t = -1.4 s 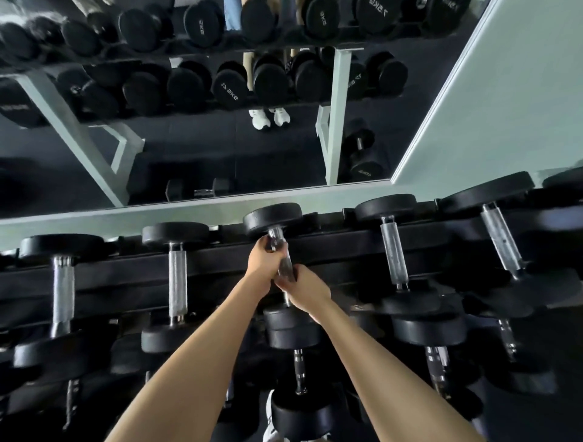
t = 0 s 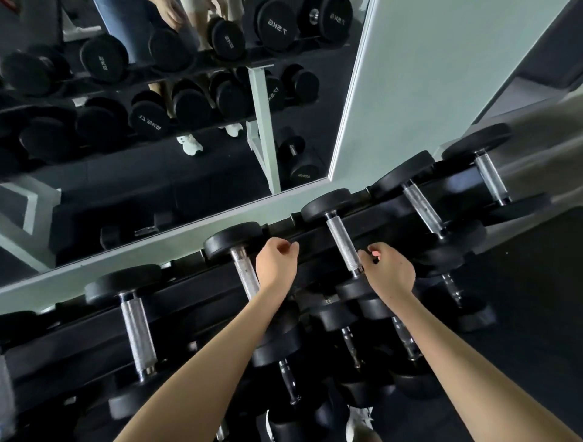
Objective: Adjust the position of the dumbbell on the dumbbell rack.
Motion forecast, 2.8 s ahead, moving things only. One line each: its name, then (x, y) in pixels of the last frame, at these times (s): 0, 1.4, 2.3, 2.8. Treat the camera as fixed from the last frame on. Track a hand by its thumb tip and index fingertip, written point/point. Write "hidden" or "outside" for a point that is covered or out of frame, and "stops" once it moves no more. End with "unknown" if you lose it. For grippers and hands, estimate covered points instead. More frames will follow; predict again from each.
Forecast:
left hand: (295, 241)/(290, 245) (424, 193)/(412, 199) (492, 154)/(485, 163) (487, 156)/(491, 161)
right hand: (364, 249)/(371, 246) (414, 218)/(422, 227) (494, 196)/(493, 201) (495, 195)/(493, 200)

